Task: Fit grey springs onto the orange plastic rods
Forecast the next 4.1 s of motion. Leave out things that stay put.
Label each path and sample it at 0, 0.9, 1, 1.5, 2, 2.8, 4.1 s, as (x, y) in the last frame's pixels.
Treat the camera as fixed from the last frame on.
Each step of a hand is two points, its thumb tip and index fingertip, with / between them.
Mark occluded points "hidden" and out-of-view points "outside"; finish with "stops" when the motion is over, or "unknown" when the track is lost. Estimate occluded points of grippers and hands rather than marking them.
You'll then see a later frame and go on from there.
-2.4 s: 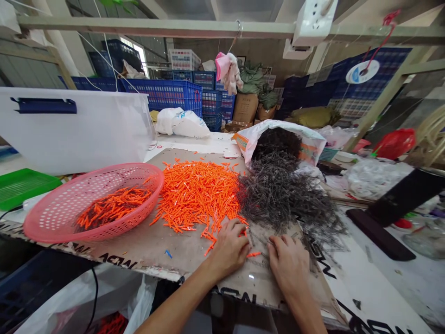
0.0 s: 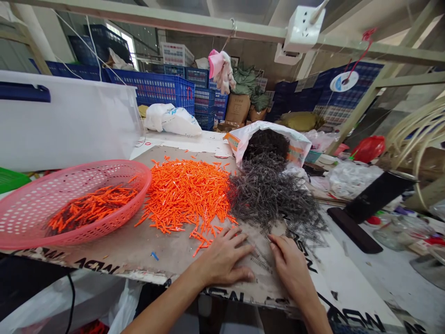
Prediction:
left hand: (257, 279)/(258, 248) (245, 247)/(239, 255) (245, 247)/(237, 256) (241, 245)/(241, 248) (244, 248)/(245, 245) (257, 288)/(255, 257) (258, 285)/(255, 255)
right hand: (274, 245)/(267, 237) (254, 249)/(246, 245) (257, 249)/(248, 242) (260, 232)/(255, 229) (272, 236)/(268, 235) (264, 237)/(261, 234) (279, 238)/(274, 233)

